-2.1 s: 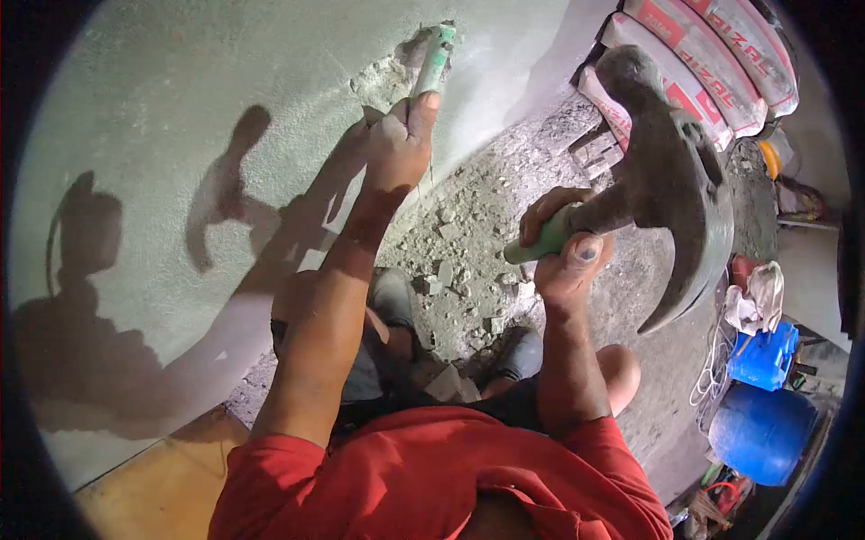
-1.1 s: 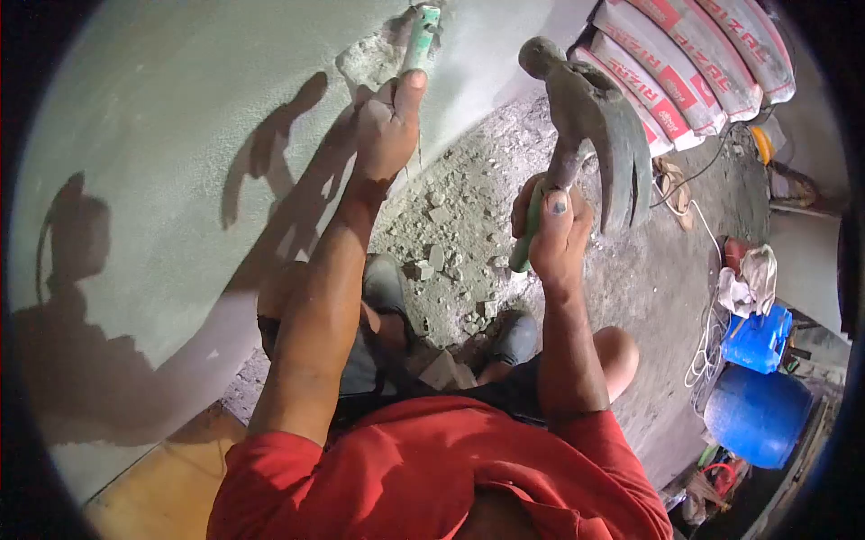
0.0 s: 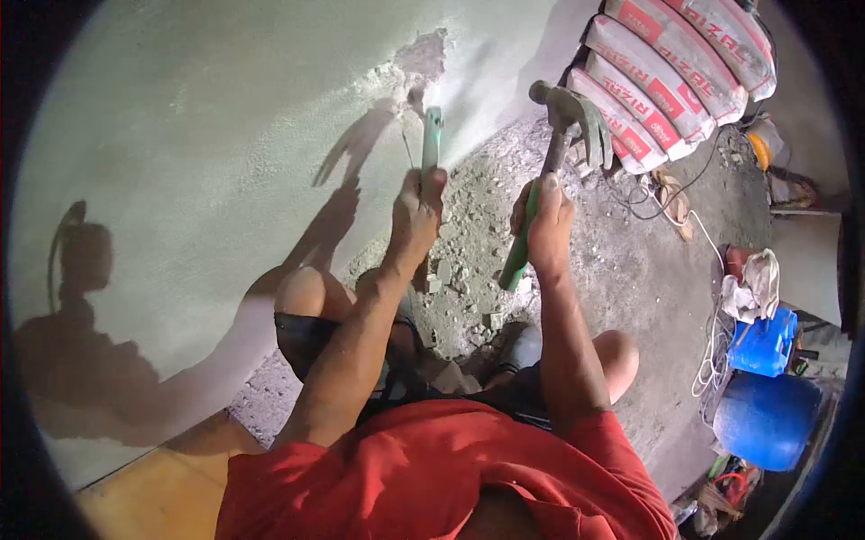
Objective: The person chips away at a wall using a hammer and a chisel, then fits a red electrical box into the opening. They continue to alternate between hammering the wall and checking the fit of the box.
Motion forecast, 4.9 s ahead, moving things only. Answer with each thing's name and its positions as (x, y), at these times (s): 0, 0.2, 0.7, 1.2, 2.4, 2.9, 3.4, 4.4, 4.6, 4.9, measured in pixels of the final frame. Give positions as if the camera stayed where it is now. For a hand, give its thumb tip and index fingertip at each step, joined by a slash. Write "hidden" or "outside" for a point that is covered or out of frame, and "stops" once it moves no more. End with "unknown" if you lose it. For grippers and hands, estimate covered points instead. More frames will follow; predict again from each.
claw hammer with green grip: (547, 175) (561, 194) (505, 210) (466, 146) (555, 168) (518, 169) (481, 131) (584, 200) (580, 190) (495, 124)
chisel with green pipe handle: (428, 182) (421, 122) (415, 117) (412, 129) (420, 110) (422, 99) (424, 108) stops
left hand: (438, 169)/(439, 184) (424, 114)/(430, 129) (416, 102)/(428, 122) (433, 126)/(418, 117) (433, 104)/(414, 120) (436, 92)/(423, 113) (443, 92)/(416, 112) (433, 96)/(418, 107) (432, 94)/(417, 110) (440, 96)/(420, 117)
right hand: (547, 173)/(523, 196) (548, 201)/(531, 216) (489, 212)/(502, 204) (452, 148)/(487, 150) (538, 175)/(530, 186) (490, 162)/(486, 147) (474, 136)/(477, 154) (564, 217)/(552, 173) (563, 206)/(547, 166) (484, 130)/(489, 137)

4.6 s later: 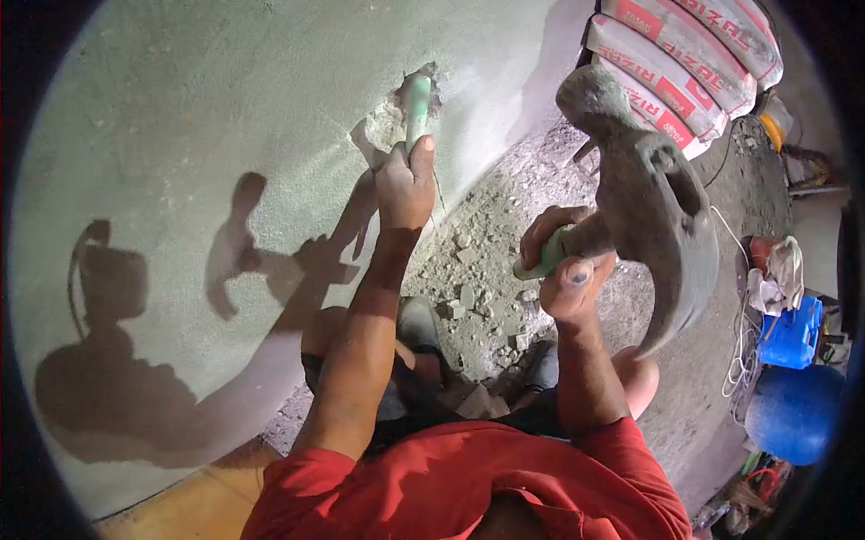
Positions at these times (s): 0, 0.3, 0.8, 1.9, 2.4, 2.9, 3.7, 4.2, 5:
claw hammer with green grip: (587, 238) (497, 160) (536, 162) (505, 302) stops
chisel with green pipe handle: (414, 146) (416, 152) (437, 214) (470, 244) (371, 347) (348, 340) stops
red electrical box: (583, 292) (583, 292) (583, 292) (572, 290) (421, 132) (392, 118) (391, 120) (394, 118) (402, 122)
left hand: (429, 135)/(417, 150) (436, 139)/(419, 160) (446, 164)/(448, 197) (484, 236)/(468, 248) (380, 340)/(382, 345) (351, 325)/(360, 340) (348, 322)/(364, 334) (356, 323)/(377, 329) (354, 334)/(368, 341)
right hand: (564, 269)/(551, 213) (485, 171)/(493, 174) (550, 155)/(531, 185) (565, 279)/(577, 286) (437, 132)/(420, 149) (392, 101)/(390, 130) (391, 103)/(384, 122) (392, 102)/(388, 128) (399, 100)/(390, 130)

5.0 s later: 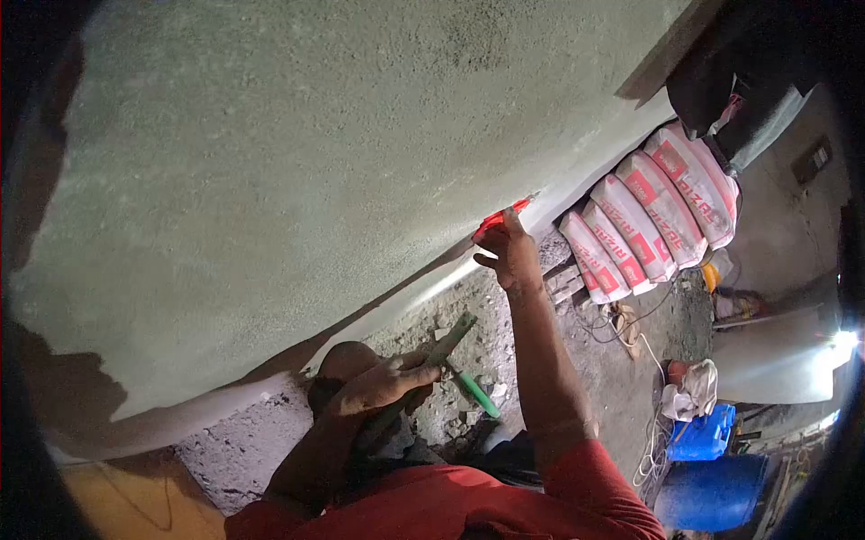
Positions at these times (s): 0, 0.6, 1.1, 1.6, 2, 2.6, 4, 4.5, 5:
claw hammer with green grip: (462, 381) (462, 381) (462, 381) (462, 381) (462, 381) (462, 381) (451, 379) (523, 303) (528, 316)
chisel with green pipe handle: (423, 371) (422, 373) (421, 373) (434, 381) (444, 377) (457, 379) (496, 289) (502, 291) (484, 274)
red electrical box: (500, 220) (500, 220) (495, 226) (572, 251) (578, 249) (594, 269) (551, 372) stops
left hand: (438, 367)/(439, 375) (436, 367)/(436, 377) (440, 370)/(436, 380) (449, 372)/(441, 377) (459, 366)/(445, 370) (472, 366)/(460, 368) (517, 279)/(497, 269) (527, 275)/(506, 266) (496, 273)/(481, 273)
right hand: (511, 206)/(488, 221) (508, 204)/(486, 216) (509, 202)/(487, 214) (514, 207)/(496, 221) (507, 210)/(493, 225) (523, 222)/(503, 239) (454, 378)/(456, 388) (533, 317)/(529, 314) (550, 319)/(527, 320)

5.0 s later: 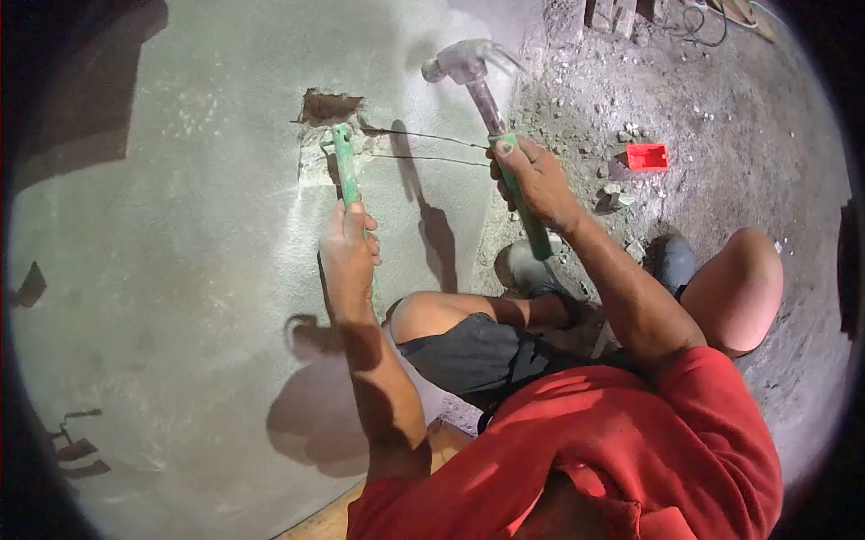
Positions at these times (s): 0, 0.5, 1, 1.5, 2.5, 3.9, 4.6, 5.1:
claw hammer with green grip: (503, 146) (480, 181) (471, 188) (423, 203) (423, 189) (473, 196) (433, 221) (415, 228)
chisel with green pipe handle: (355, 213) (366, 220) (362, 220) (373, 217) (373, 214) (358, 229) stops
left hand: (358, 202)/(365, 204) (370, 196)/(376, 204) (364, 194)/(372, 201) (374, 187)/(380, 194) (372, 182)/(377, 188) (363, 210)/(361, 217) (365, 206)/(357, 213) (369, 206)/(358, 210)
right hand: (501, 140)/(494, 160) (484, 150)/(463, 185) (480, 164)/(454, 195) (418, 172)/(410, 211) (410, 163)/(415, 203) (482, 165)/(456, 198) (427, 179)/(420, 223) (406, 188)/(402, 227)

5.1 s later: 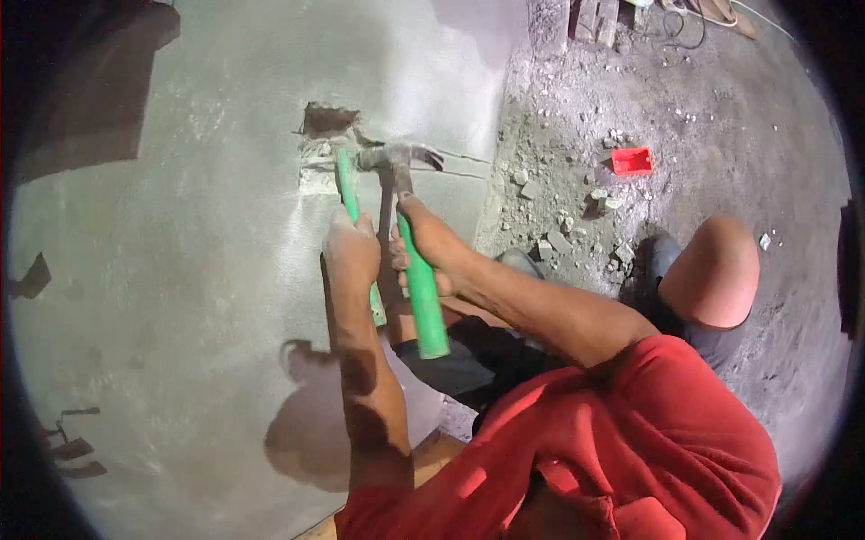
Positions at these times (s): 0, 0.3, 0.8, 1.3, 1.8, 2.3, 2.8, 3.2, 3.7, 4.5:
claw hammer with green grip: (409, 232) (405, 237) (455, 195) (442, 184) (391, 213) (441, 205) (402, 204) (437, 196) (408, 179) (444, 176)
chisel with green pipe handle: (359, 238) (360, 235) (345, 226) (343, 222) (341, 233) (338, 219) (335, 234) (342, 229) (342, 221) (372, 222)
left hand: (365, 213)/(355, 218) (362, 204)/(356, 217) (349, 214)/(358, 225) (351, 206)/(352, 221) (348, 214)/(349, 226) (343, 210)/(341, 217) (344, 214)/(343, 221) (349, 221)/(349, 232) (350, 203)/(343, 217) (366, 192)/(376, 199)
right hand: (401, 194)/(397, 231) (400, 198)/(393, 241) (443, 188)/(447, 220) (425, 193)/(439, 204) (386, 232)/(401, 216) (420, 219)/(433, 214) (392, 216)/(411, 200) (426, 205)/(437, 208) (397, 178)/(405, 199) (441, 156)/(430, 197)

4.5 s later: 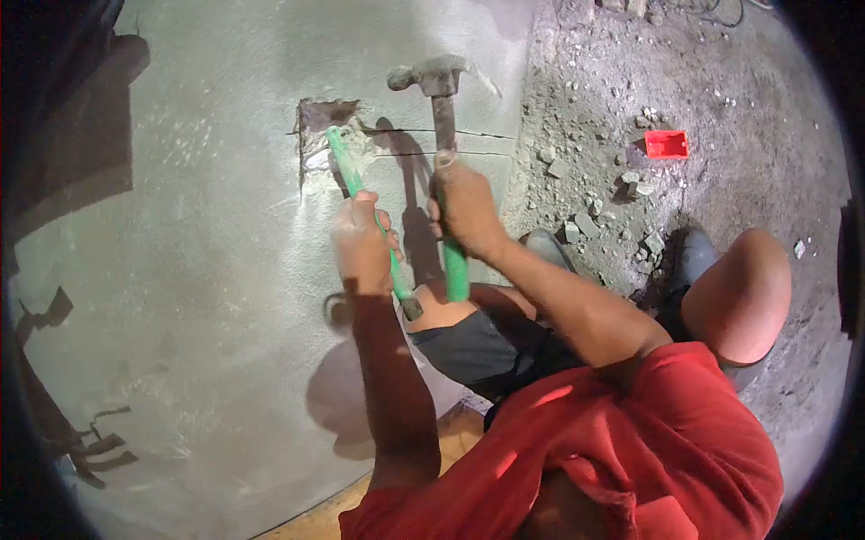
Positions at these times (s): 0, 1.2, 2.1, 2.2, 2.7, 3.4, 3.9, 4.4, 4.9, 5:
claw hammer with green grip: (449, 173) (452, 172) (516, 184) (522, 183) (489, 145) (429, 179) (499, 147) (502, 134) (514, 129) (510, 137)
chisel with green pipe handle: (374, 223) (369, 227) (441, 205) (395, 212) (383, 201) (385, 209) (384, 225) (443, 249) (392, 202) (386, 205)
left hand: (365, 193)/(378, 197) (364, 197)/(377, 207) (439, 196)/(441, 200) (393, 201)/(397, 203) (380, 190)/(376, 187) (379, 182)/(386, 191) (378, 208)/(384, 210) (430, 222)/(442, 232) (385, 186)/(400, 195) (380, 193)/(388, 198)
right hand: (443, 151)/(436, 194) (453, 146)/(430, 188) (513, 175)/(511, 208) (524, 178)/(522, 215) (497, 124)/(482, 170) (414, 148)/(420, 185) (494, 124)/(486, 171) (501, 117)/(492, 166) (520, 118)/(508, 163) (516, 127)/(507, 169)

